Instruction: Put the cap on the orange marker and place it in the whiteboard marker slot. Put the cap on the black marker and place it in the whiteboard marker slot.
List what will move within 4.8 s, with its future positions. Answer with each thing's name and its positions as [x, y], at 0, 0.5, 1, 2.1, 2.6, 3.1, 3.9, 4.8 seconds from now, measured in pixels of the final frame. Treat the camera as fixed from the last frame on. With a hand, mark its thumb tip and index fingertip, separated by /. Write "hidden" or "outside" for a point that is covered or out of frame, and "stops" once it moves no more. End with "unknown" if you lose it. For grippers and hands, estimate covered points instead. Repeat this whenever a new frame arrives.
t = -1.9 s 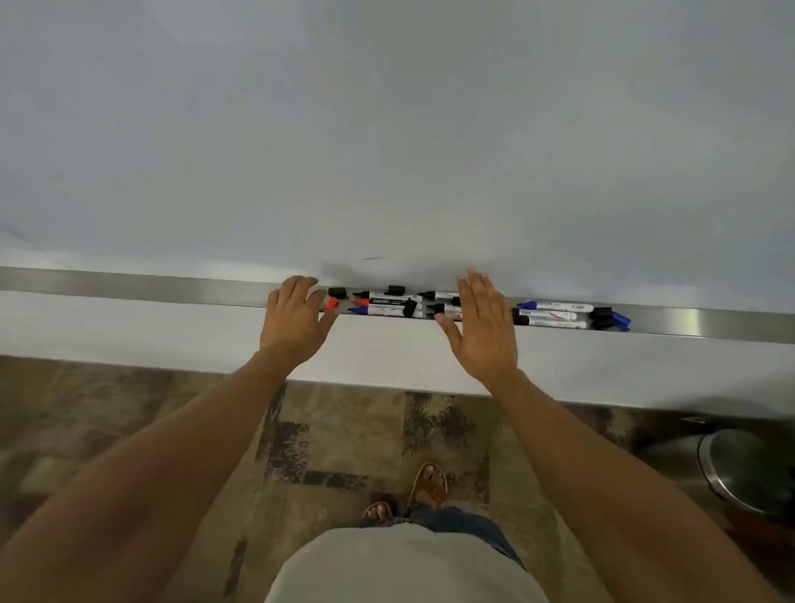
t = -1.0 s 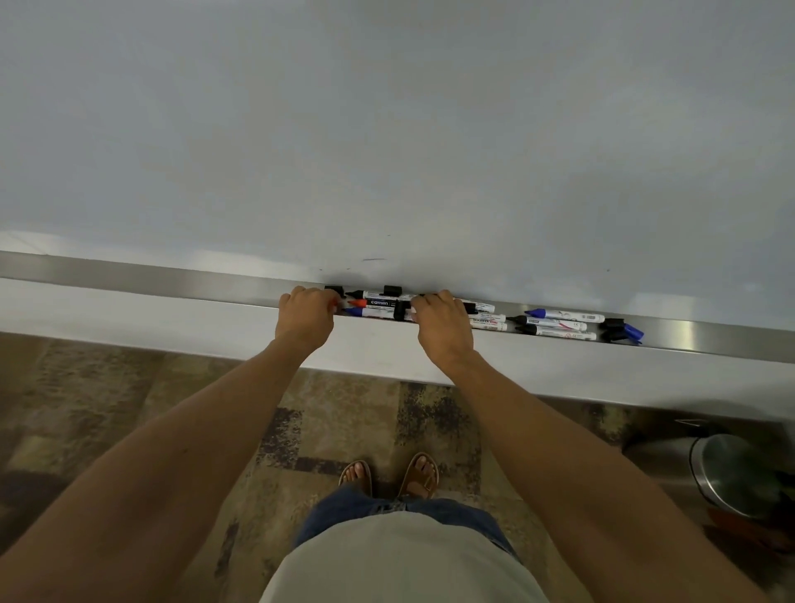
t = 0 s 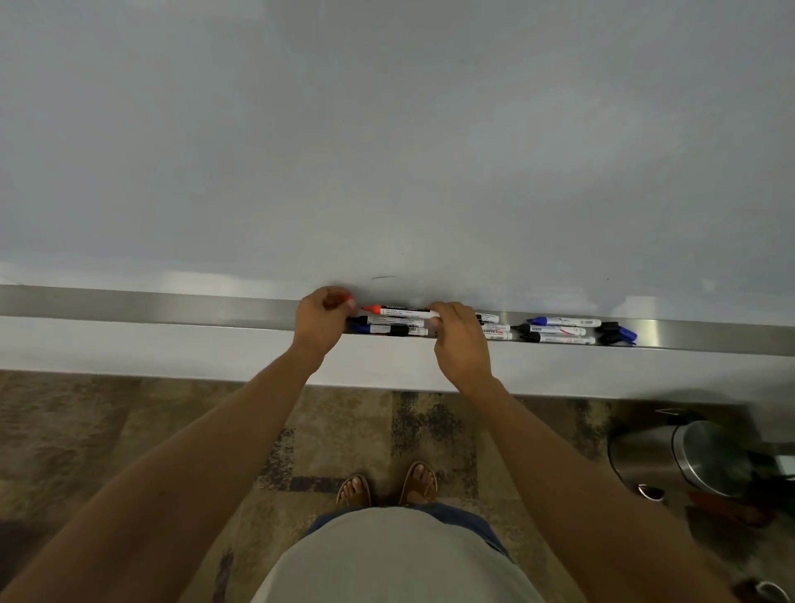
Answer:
orange marker: [406, 312] [402, 313] [406, 304] [422, 329] [426, 312] [408, 310] [419, 303] [419, 303]
orange marker cap: [340, 298] [360, 301] [366, 297] [403, 331] [412, 308] [389, 313] [392, 305] [392, 305]
black marker cap: hidden hidden hidden hidden [342, 312] [345, 316] [351, 319] [365, 310]
left hand: [350, 304]/[350, 297] [355, 298]/[358, 299] [359, 293]/[359, 291] [387, 314]/[385, 323] [330, 322]/[335, 305] [337, 317]/[339, 311] [345, 317]/[348, 313] [358, 304]/[362, 313]
right hand: [440, 316]/[434, 308] [438, 317]/[432, 312] [439, 309]/[433, 307] [387, 328]/[421, 348] [434, 327]/[421, 307] [428, 326]/[409, 311] [430, 334]/[412, 317] [430, 331]/[421, 314]

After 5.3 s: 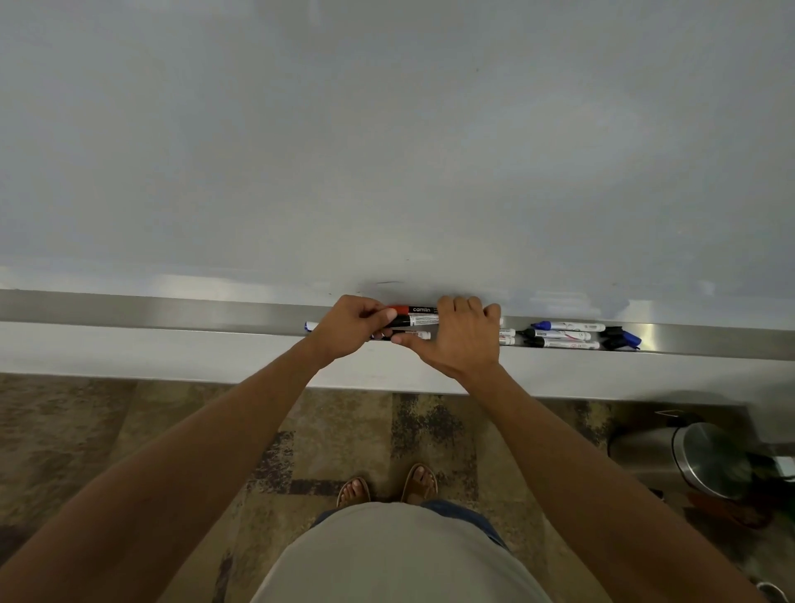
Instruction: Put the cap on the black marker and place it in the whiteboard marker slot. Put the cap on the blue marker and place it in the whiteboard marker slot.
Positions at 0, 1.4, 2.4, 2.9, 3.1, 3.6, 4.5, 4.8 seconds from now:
black marker with white barrel: [422, 320] [419, 335] [391, 325] stops
black marker cap: [399, 321] hidden [367, 321] stops
blue and white marker cap: [311, 327] hidden [320, 332] [329, 331] [330, 330] [326, 330] [341, 332] [345, 332]
black marker cap: [393, 332] [393, 332] [393, 332] [393, 332] [393, 332] [353, 321] hidden hidden
left hand: [393, 310]/[392, 329] [371, 329]/[367, 336] [324, 336]/[328, 324] [335, 331]/[338, 325] [337, 332]/[338, 326] [328, 331]/[335, 322] [345, 330]/[351, 324] [347, 332]/[354, 327]
right hand: [397, 333]/[447, 322] [409, 342]/[428, 333] [429, 352]/[417, 342] [400, 334]/[410, 328] [395, 335]/[402, 324] [370, 328]/[375, 322] [412, 338]/[410, 322] [405, 340]/[408, 324]

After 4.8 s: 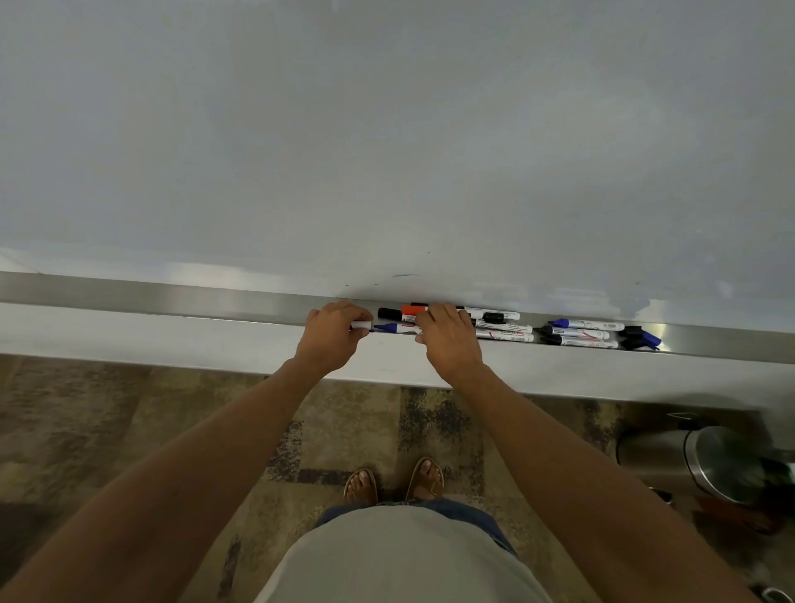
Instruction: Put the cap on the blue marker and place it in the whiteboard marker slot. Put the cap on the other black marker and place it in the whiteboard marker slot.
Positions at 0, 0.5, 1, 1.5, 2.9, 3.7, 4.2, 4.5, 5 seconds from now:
blue marker with white barrel: [407, 328] [417, 329] [426, 330] [427, 362] [425, 329] stops
blue and white marker cap: [361, 324] [377, 328] [410, 330] [414, 362] [408, 328] [391, 326] stops
black marker cap: hidden hidden hidden [359, 318] [362, 322] [353, 319] [391, 323] [423, 328] [440, 327]
left hand: [363, 324]/[370, 319] [378, 331]/[384, 324] [407, 326]/[405, 322] [424, 353]/[416, 348] [366, 325]/[367, 314] [352, 323]/[356, 312] [393, 327]/[397, 317] [424, 333]/[429, 323] [440, 335]/[446, 325]
right hand: [421, 334]/[424, 318] [433, 336]/[433, 324] [408, 343]/[425, 324] [391, 356]/[433, 370] [433, 335]/[429, 326] [433, 352]/[413, 332] [465, 349]/[455, 327] [506, 350]/[500, 333] [503, 341]/[507, 327]

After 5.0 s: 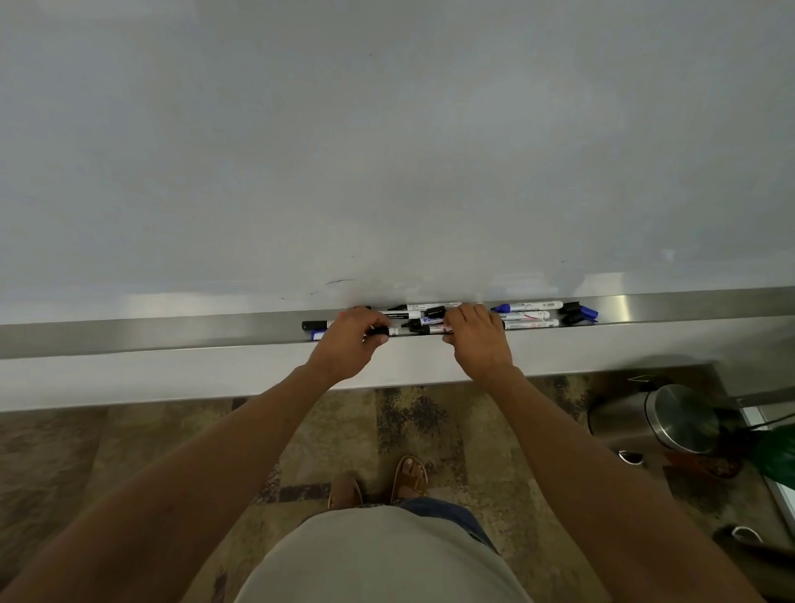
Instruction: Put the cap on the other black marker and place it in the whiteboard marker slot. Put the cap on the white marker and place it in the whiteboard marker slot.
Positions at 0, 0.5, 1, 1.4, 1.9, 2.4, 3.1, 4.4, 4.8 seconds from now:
orange marker: [390, 313] [390, 313] [390, 313] [390, 313] [390, 313] [390, 313] [390, 313] [338, 313] [333, 316]
black marker with white barrel: [437, 329] [441, 329] [439, 325] [432, 329] [426, 335] [439, 351] [443, 334] stops
black marker cap: [378, 329] [381, 326] [389, 319] [393, 317] [403, 329] [424, 350] [426, 332] stops
left hand: [383, 336]/[388, 326] [387, 331]/[392, 318] [388, 309]/[385, 306] [388, 304]/[380, 308] [397, 318]/[387, 324] [419, 344]/[406, 338] [412, 328]/[411, 330] [302, 332]/[318, 316] [298, 338]/[314, 319]
right hand: [448, 333]/[451, 319] [454, 336]/[454, 324] [449, 329]/[444, 319] [436, 331]/[436, 324] [414, 340]/[428, 329] [404, 350]/[439, 364] [436, 334]/[447, 330] [455, 325]/[453, 315] [459, 329]/[452, 312]

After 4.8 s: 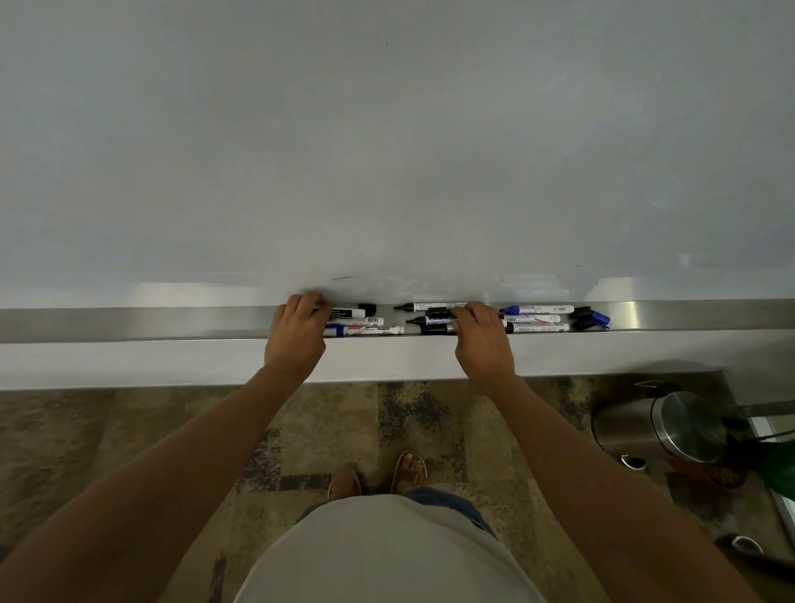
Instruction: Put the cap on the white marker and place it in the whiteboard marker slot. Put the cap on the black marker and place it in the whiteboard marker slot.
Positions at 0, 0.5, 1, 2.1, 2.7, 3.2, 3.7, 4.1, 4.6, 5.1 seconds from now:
black marker with white barrel: [431, 307] [429, 307] [430, 307] [436, 316] [430, 311] [431, 314] [424, 315] [438, 327] [442, 334] [455, 323]
black marker cap: [368, 308] [367, 308] [371, 308] [389, 310] [389, 311] [386, 310] [395, 315] [424, 322] [424, 327] [434, 313]
left hand: [303, 334]/[319, 315] [375, 308]/[350, 323] [376, 309]/[358, 326] [396, 324]/[389, 307] [391, 326]/[392, 300] [381, 325]/[388, 309] [387, 324]/[398, 310] [409, 328]/[413, 317] [419, 339]/[429, 317] [412, 327]/[413, 309]
right hand: [466, 331]/[460, 313] [459, 325]/[455, 313] [463, 326]/[454, 315] [463, 321]/[457, 312] [455, 313]/[443, 306] [459, 317]/[447, 308] [437, 315]/[429, 307] [400, 320]/[427, 333] [402, 325]/[435, 353] [445, 320]/[456, 320]

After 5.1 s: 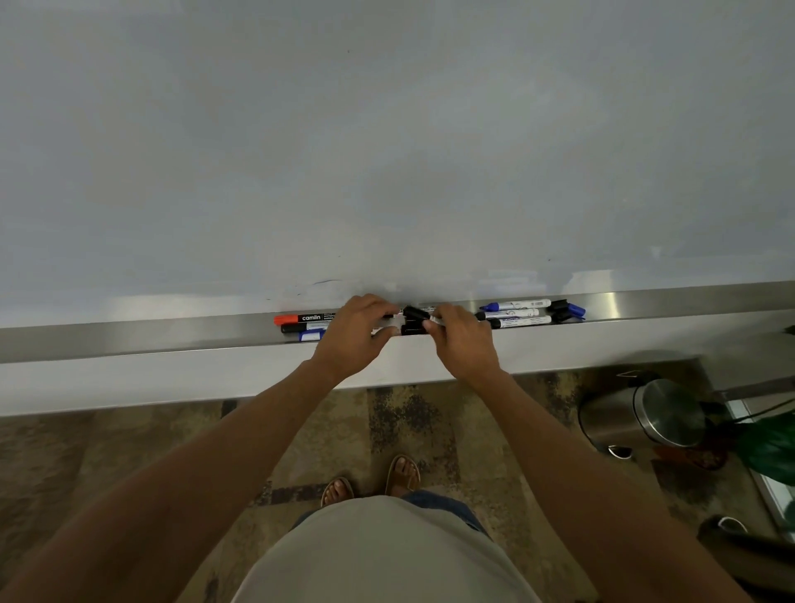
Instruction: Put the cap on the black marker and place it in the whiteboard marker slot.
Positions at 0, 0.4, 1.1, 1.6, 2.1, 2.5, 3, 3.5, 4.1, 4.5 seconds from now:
black marker with white barrel: [436, 320] [445, 304] [434, 299] [435, 303] [435, 303] [435, 303] [435, 303] [435, 303] [435, 303] hidden
black marker with white barrel: hidden [437, 317] [437, 317] [437, 317] [430, 317] [432, 319] [429, 318] [422, 318] stops
left hand: [395, 327]/[395, 309] [417, 322]/[419, 307] [413, 325]/[411, 313] [409, 328]/[408, 314] [406, 325]/[399, 316] [402, 327]/[399, 314] [398, 328]/[398, 313] [390, 329]/[395, 316] [383, 326]/[399, 311] [375, 325]/[391, 311]
right hand: [427, 318]/[438, 319] [462, 324]/[448, 302] [446, 320]/[434, 304] [449, 327]/[439, 317] [445, 327]/[439, 318] [447, 332]/[441, 324] [440, 320]/[439, 313] [443, 321]/[436, 315] [444, 324]/[432, 312] [426, 319]/[428, 308]

